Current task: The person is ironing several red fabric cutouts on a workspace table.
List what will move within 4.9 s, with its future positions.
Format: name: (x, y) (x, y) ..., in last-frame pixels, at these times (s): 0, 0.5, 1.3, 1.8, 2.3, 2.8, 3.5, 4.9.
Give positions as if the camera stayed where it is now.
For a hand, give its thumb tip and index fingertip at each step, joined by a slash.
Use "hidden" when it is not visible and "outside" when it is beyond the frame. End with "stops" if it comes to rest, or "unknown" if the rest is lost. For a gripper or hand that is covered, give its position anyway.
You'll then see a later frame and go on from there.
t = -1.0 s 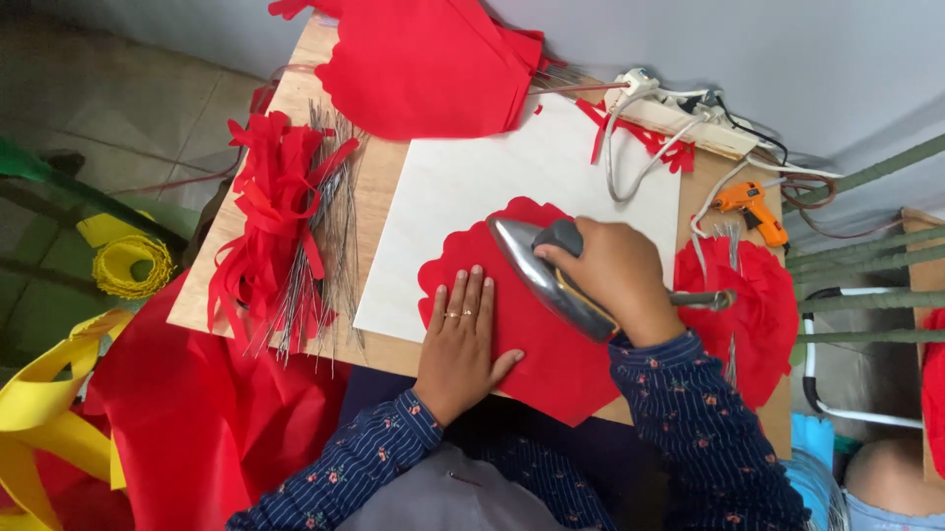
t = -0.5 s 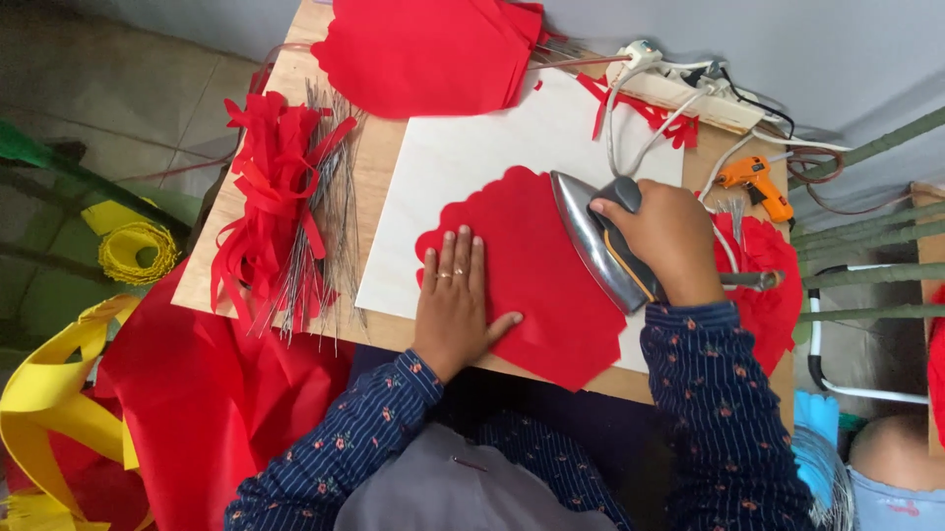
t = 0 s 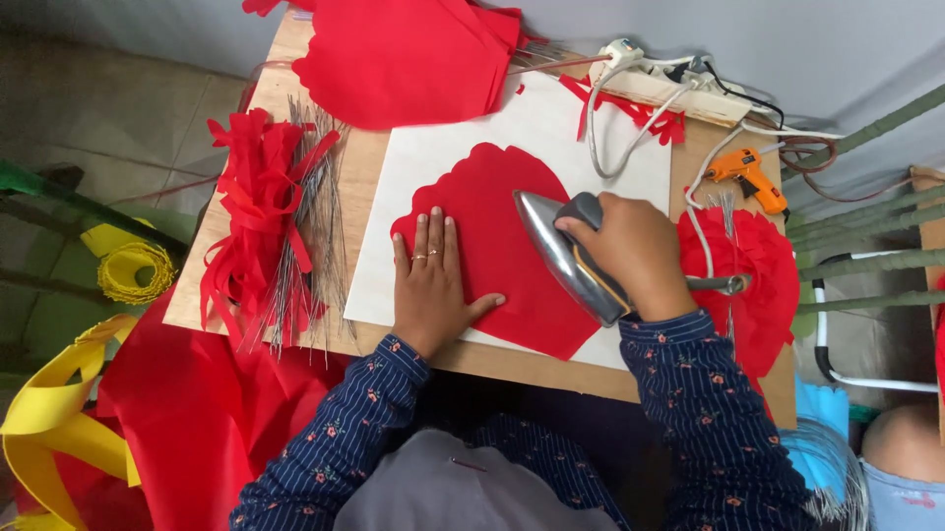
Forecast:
gray and silver clothes iron: (576, 257) (685, 244) (704, 264) (697, 262) (705, 262) (709, 261) (706, 262) (543, 217)
red scalloped fabric petal cutout: (499, 251) (500, 246) (515, 190) (371, 99) outside (387, 14) (400, 33) (400, 33)
left hand: (506, 297)/(452, 223) (536, 337)/(545, 296) (468, 209)/(469, 207) outside outside (428, 84)/(456, 66) (463, 230)/(468, 187) (495, 284)/(442, 230)
right hand: (563, 224)/(598, 227) (708, 216)/(729, 221) (750, 291)/(711, 305) (741, 286)/(712, 294) (747, 295)/(710, 307) (749, 296)/(710, 302) (745, 301)/(703, 308) (528, 181)/(564, 181)

